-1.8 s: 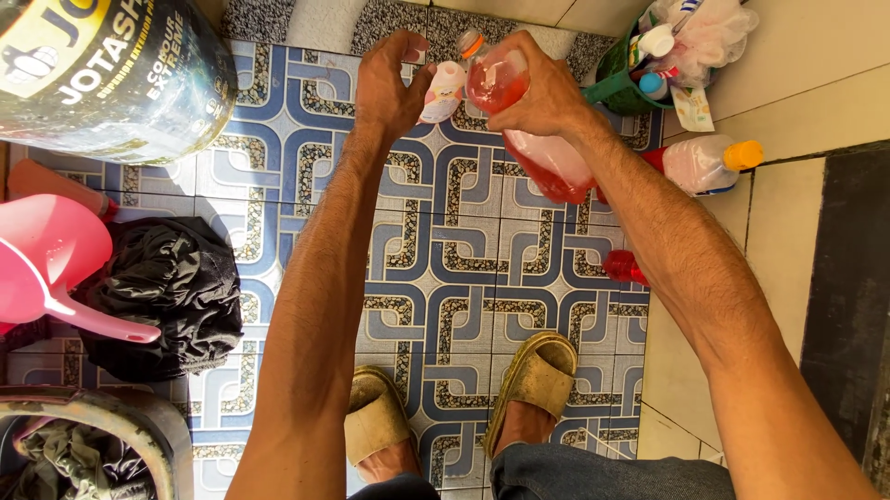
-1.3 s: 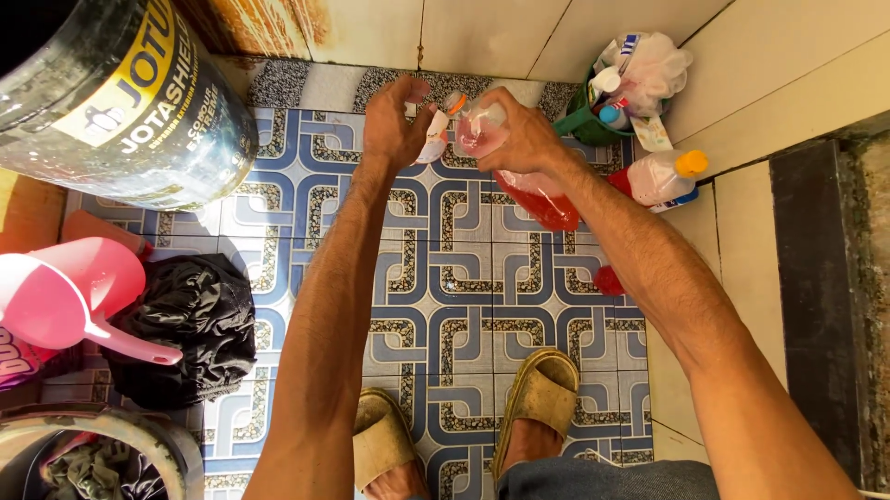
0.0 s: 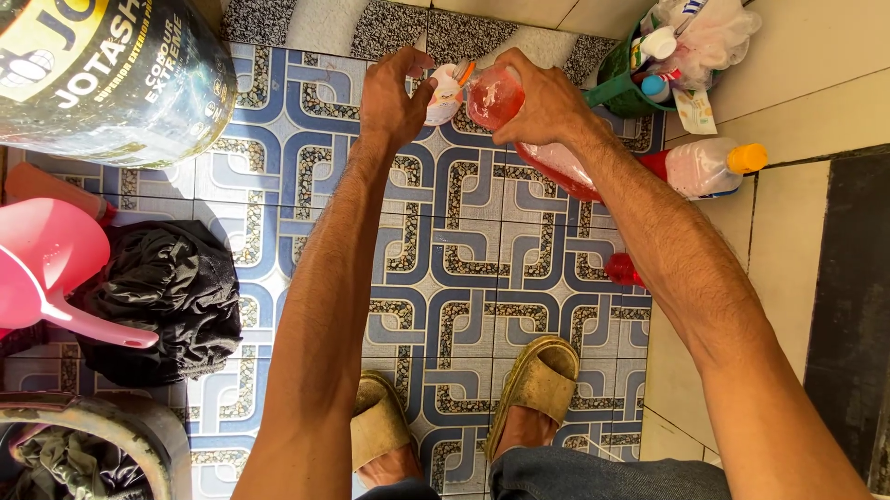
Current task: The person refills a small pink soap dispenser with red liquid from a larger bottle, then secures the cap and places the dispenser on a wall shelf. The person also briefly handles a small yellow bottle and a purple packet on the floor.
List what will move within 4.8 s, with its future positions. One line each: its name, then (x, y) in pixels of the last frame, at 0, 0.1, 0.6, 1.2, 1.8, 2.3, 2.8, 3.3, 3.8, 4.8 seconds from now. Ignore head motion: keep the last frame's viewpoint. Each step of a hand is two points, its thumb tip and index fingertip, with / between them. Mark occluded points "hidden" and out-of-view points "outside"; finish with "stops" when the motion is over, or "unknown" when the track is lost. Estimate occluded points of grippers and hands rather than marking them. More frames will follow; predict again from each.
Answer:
large clear bottle of red liquid: (533, 135) (532, 134) (534, 134) (518, 72) outside outside (605, 17) (565, 82) (555, 101) (556, 110)
left hand: (431, 82)/(428, 65) (431, 81)/(429, 65) (432, 83)/(432, 66) (433, 8)/outside outside outside outside (453, 42)/(444, 21) (446, 41)/(447, 41) (455, 76)/(428, 35)
right hand: (497, 145)/(499, 67) (494, 145)/(498, 66) (497, 146)/(499, 72) (481, 69)/outside unknown

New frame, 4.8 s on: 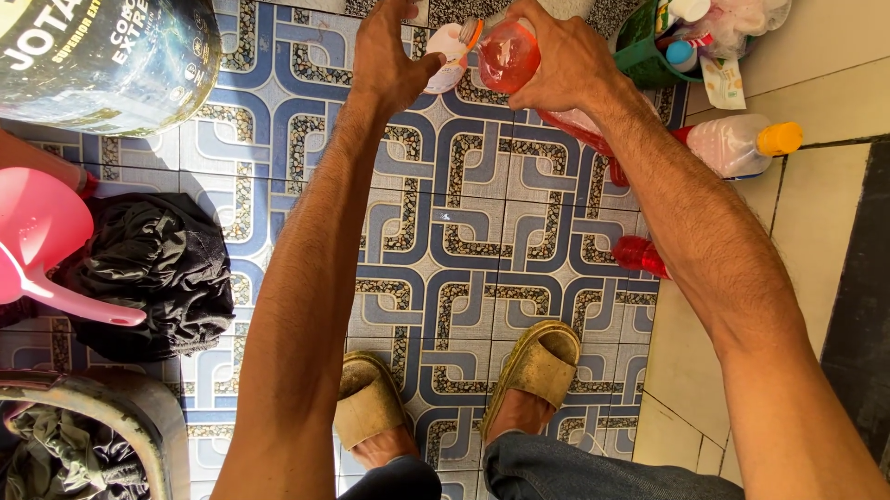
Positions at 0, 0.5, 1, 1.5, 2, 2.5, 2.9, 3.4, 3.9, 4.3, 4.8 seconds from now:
large clear bottle of red liquid: (548, 101) (548, 104) (546, 100) (536, 112) (542, 108) (541, 109) (541, 107) (543, 107) (538, 117) stops
left hand: (443, 56)/(415, 8) (439, 42)/(419, 7) (429, 32)/(412, 13) (433, 40)/(426, 24) (434, 40)/(428, 25) (432, 37)/(427, 28) (429, 37)/(427, 35) stops
right hand: (507, 111)/(509, 17) (505, 116)/(506, 22) (511, 115)/(510, 18) (500, 114)/(505, 34) (511, 121)/(510, 33) (504, 123)/(504, 30) (504, 122)/(503, 30) (505, 119)/(504, 30) (503, 123)/(502, 46) (511, 132)/(509, 49) (504, 128)/(505, 42)

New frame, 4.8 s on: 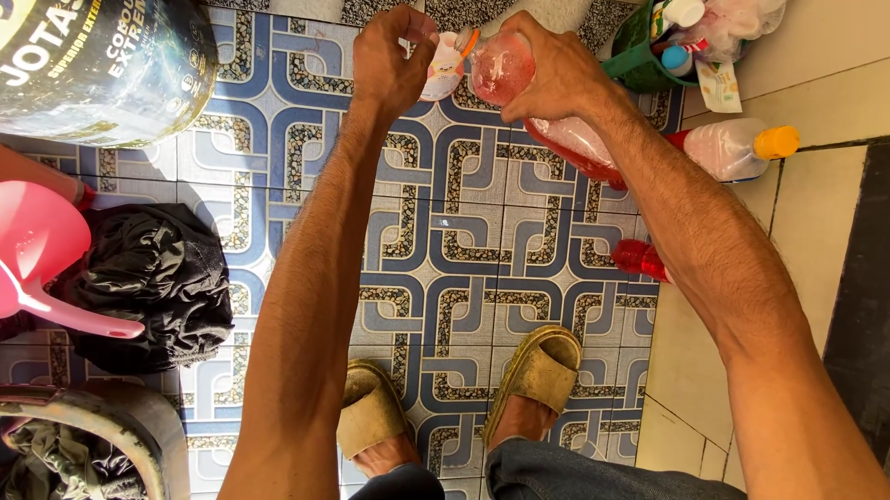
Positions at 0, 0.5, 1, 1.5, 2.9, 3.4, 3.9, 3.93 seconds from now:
left hand: (430, 35)/(431, 33) (430, 37)/(433, 34) (430, 37)/(435, 32) (437, 22)/(434, 1) (422, 27)/(420, 12) (423, 37)/(426, 24) stops
right hand: (506, 121)/(506, 37) (503, 122)/(503, 39) (508, 122)/(506, 40) (502, 100)/(518, 16) (502, 113)/(510, 25) (497, 122)/(498, 30) stops

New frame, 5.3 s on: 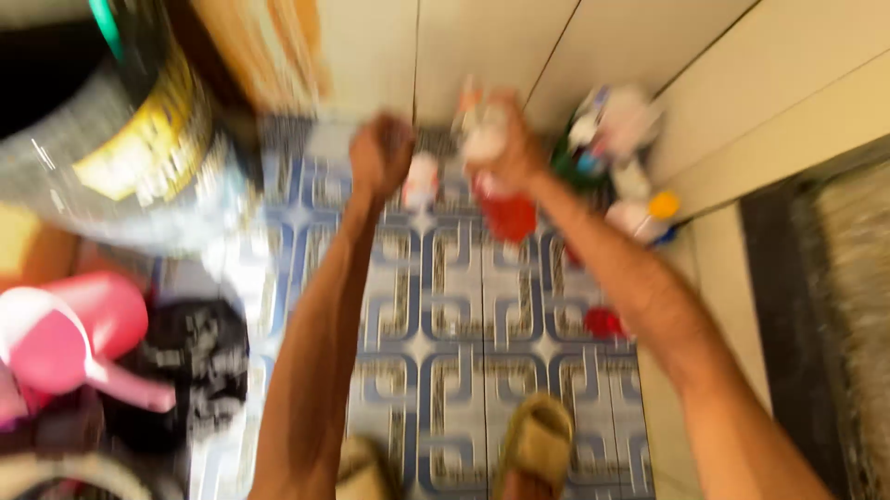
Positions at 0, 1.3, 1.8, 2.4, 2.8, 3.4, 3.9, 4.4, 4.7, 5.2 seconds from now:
large clear bottle of red liquid: (495, 167) (496, 225) (493, 225) (493, 221) (492, 222) (491, 226) (492, 228) (495, 222) (493, 220) (495, 214)
small pink soap dispenser: (420, 182) (420, 182) (420, 182) (420, 182) (420, 182) (420, 182) (420, 182) (419, 203) (426, 202) (428, 201)
left hand: (411, 132)/(404, 130) (400, 174)/(392, 172) (412, 183)/(408, 177) (413, 196)/(413, 188) (415, 196)/(415, 189) (416, 200)/(416, 194) (419, 203)/(419, 196) (435, 230)/(418, 194) (432, 214)/(425, 200) (432, 212)/(424, 198)
right hand: (467, 168)/(489, 98) (466, 229)/(469, 175) (458, 228)/(460, 178) (468, 232)/(457, 179) (471, 232)/(458, 184) (471, 235)/(458, 188) (471, 238)/(458, 190) (468, 229)/(467, 176) (466, 229)/(468, 173) (472, 223)/(480, 166)

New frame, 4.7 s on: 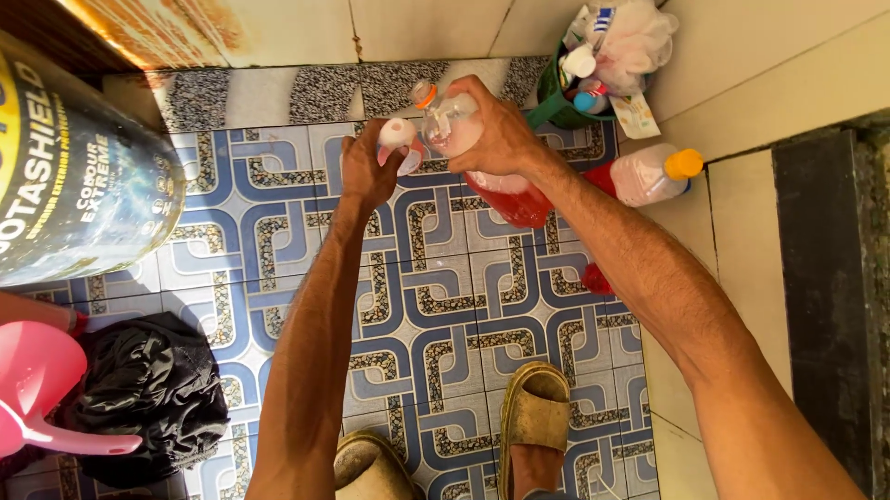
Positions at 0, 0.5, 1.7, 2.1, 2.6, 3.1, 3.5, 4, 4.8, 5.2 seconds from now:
large clear bottle of red liquid: (484, 158) (486, 151) (500, 159) (502, 161) (500, 161) (500, 160) (498, 158) (492, 153) (499, 158) (499, 158)
small pink soap dispenser: (399, 144) (401, 141) (390, 147) (379, 160) stops
left hand: (403, 149)/(393, 131) (404, 146)/(391, 129) (413, 149)/(389, 101) (405, 141)/(391, 108) (407, 140)/(395, 115) (406, 142)/(396, 116) (404, 141)/(396, 114) (399, 135)/(389, 112) (393, 126)/(390, 112) (392, 128)/(392, 116)
right hand: (451, 171)/(449, 97) (458, 164)/(464, 87) (469, 177)/(459, 100) (471, 176)/(456, 103) (469, 180)/(452, 105) (467, 179)/(452, 105) (467, 179)/(452, 102) (463, 169)/(453, 95) (470, 178)/(459, 103) (468, 176)/(454, 101)

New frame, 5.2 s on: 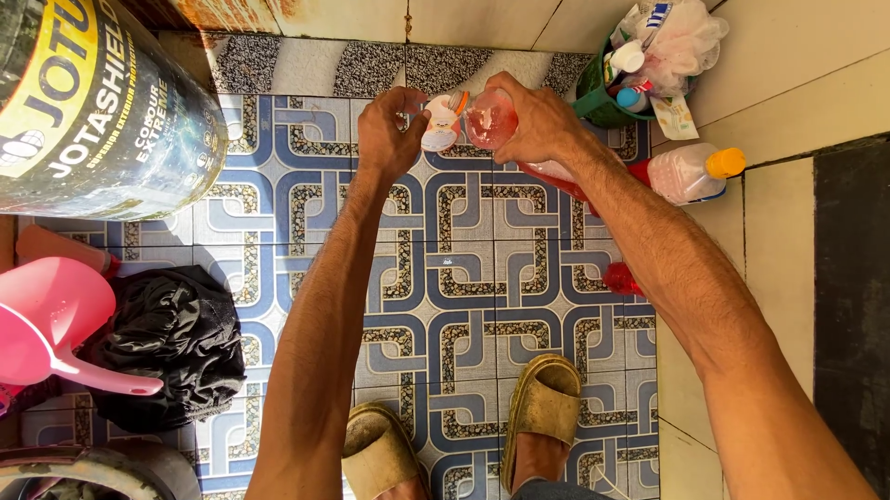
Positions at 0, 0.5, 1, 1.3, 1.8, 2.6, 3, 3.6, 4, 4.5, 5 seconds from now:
large clear bottle of red liquid: (528, 151) (529, 149) (529, 151) (528, 145) (525, 153) (522, 152) (523, 152) (524, 69) (530, 44) (535, 94) (511, 98)
left hand: (425, 113)/(426, 101) (423, 113)/(424, 101) (418, 115)/(425, 100) (414, 113)/(422, 97) (421, 113)/(422, 100) (421, 112)/(423, 100) (422, 113)/(425, 99) (412, 46)/(418, 25) (492, 72)/(490, 29) (424, 122)/(416, 73) (430, 115)/(415, 95)
right hand: (496, 167)/(488, 91) (493, 165)/(487, 88) (493, 165)/(488, 90) (496, 157)/(489, 81) (493, 168)/(491, 96) (490, 169)/(485, 93) (490, 167)/(485, 93) (495, 76)/outside (491, 33)/outside (506, 101)/(565, 34) (488, 135)/(547, 65)

